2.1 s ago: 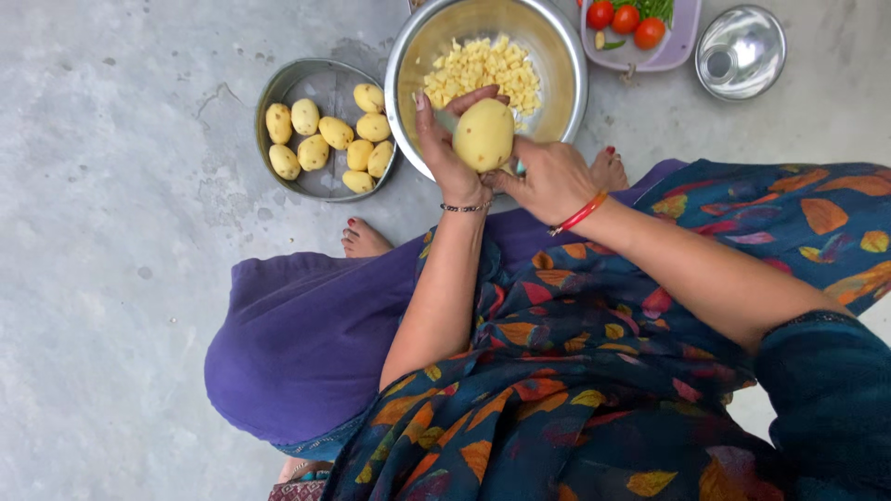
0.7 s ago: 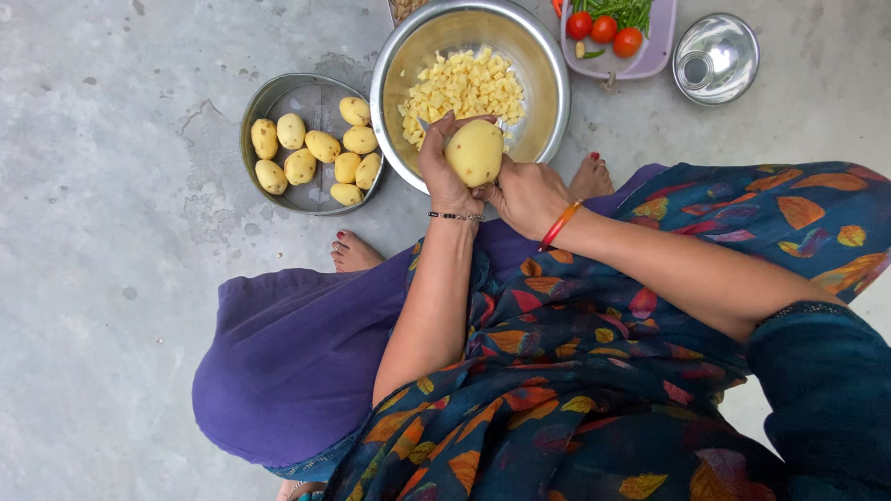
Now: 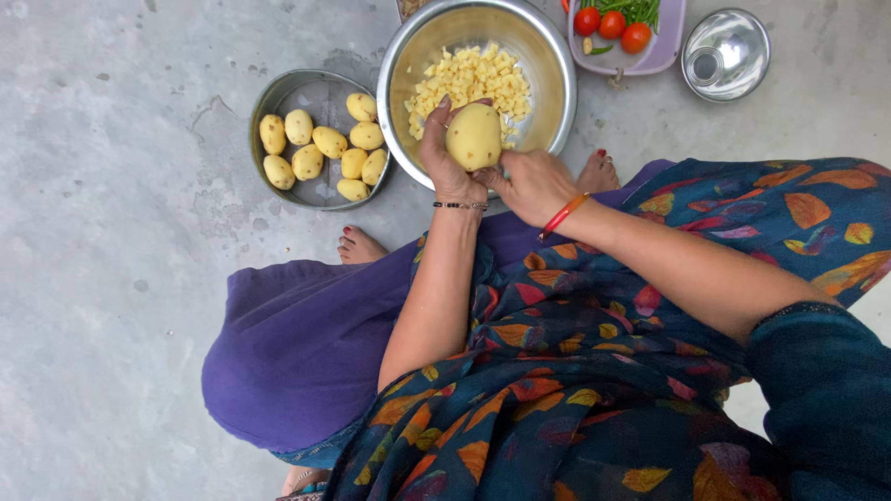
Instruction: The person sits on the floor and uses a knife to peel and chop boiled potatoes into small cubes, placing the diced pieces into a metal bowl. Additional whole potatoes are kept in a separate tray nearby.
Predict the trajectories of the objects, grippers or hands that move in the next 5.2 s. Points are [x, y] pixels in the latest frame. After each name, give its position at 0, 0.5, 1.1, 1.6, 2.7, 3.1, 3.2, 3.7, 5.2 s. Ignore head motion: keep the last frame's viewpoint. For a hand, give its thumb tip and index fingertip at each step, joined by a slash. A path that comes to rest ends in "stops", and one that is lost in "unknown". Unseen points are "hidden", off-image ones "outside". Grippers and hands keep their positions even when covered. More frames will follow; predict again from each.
peeled potato: [473, 136] [479, 134] [479, 133] [484, 139] [489, 136] [494, 134] [495, 135] [484, 131] [500, 128]
knife with teal handle: hidden [506, 98] [464, 118] [504, 102] [498, 96] [500, 84] [492, 89] [430, 126] [449, 129]
left hand: [438, 106]/[474, 103] [457, 115]/[480, 95] [455, 114]/[480, 100] [460, 122]/[481, 99] [462, 116]/[486, 96] [446, 91]/[494, 90] [445, 88]/[502, 87] [438, 85]/[492, 93] [485, 102]/[459, 82]
right hand: [474, 173]/[505, 171] [482, 171]/[522, 130] [475, 163]/[507, 148] [481, 181]/[523, 138] [480, 181]/[517, 137] [479, 186]/[524, 119] [479, 182]/[513, 123] [479, 166]/[492, 168] [489, 167]/[502, 168]

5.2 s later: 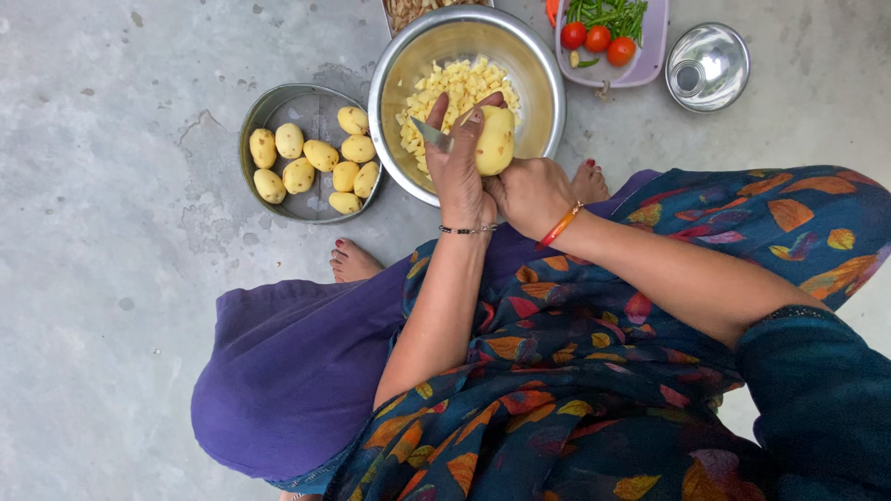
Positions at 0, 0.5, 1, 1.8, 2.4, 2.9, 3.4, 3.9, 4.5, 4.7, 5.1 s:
peeled potato: [490, 139] [478, 147] [476, 147] [468, 158] [472, 156] [467, 155] [473, 157] [468, 156] [475, 156] [474, 156] [470, 162]
knife with teal handle: [441, 141] [470, 128] [499, 115] [480, 123] [475, 128] [478, 121] [463, 130] [478, 122] [464, 127] [461, 135] [456, 143]
left hand: [475, 115]/[450, 96] [464, 131]/[476, 114] [451, 125]/[471, 116] [450, 131]/[461, 130] [454, 133]/[464, 135] [448, 134]/[462, 136] [451, 136]/[462, 138] [447, 136]/[461, 140] [454, 136]/[466, 137] [451, 140]/[463, 140] [445, 144]/[460, 144]
right hand: [480, 177]/[494, 177] [472, 185]/[507, 158] [487, 155]/[520, 144] [468, 154]/[501, 148] [469, 152]/[499, 155] [474, 143]/[493, 153] [469, 156]/[498, 161] [473, 160]/[500, 160] [467, 163]/[499, 163] [469, 161]/[498, 176] [468, 164]/[497, 181]

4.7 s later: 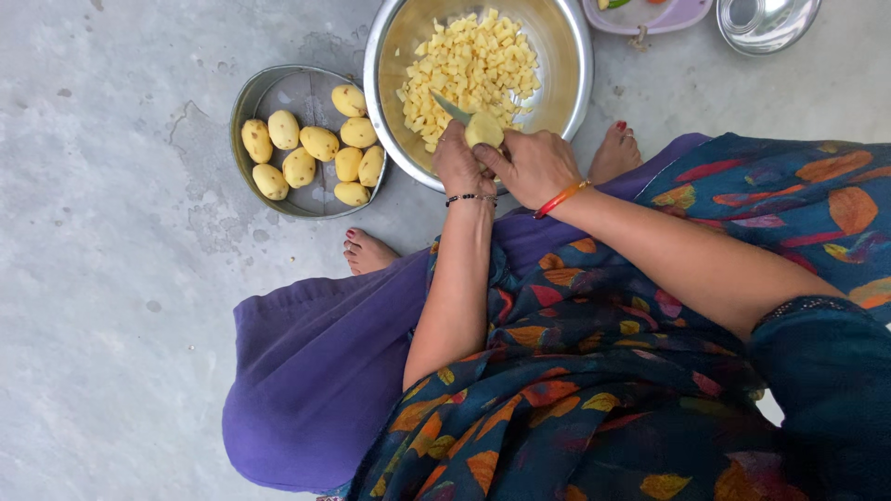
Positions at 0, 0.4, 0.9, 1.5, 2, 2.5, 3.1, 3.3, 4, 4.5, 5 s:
peeled potato: [483, 134] [479, 140] [479, 138] [468, 141] [470, 133] [480, 135] [480, 136] [472, 139] [463, 134] [479, 128] [476, 129]
knife with teal handle: [465, 118] [460, 127] [475, 107] [447, 138] [489, 101] [487, 102] [463, 119] [452, 133] [509, 159] [487, 105] [447, 106]
left hand: [455, 119]/[470, 116] [450, 123]/[467, 120] [456, 123]/[471, 120] [444, 134]/[461, 122] [443, 118]/[463, 114] [450, 117]/[471, 119] [451, 129]/[473, 123] [446, 133]/[466, 126] [428, 114]/[457, 118] [451, 101]/[474, 104] [454, 108]/[470, 109]
right hand: [475, 150]/[510, 158] [475, 152]/[510, 163] [471, 163]/[513, 138] [478, 156]/[494, 177] [477, 156]/[511, 143] [473, 163]/[514, 138] [476, 153]/[507, 162] [477, 153]/[502, 172] [484, 135]/[500, 164] [474, 160]/[517, 133] [479, 150]/[504, 153]

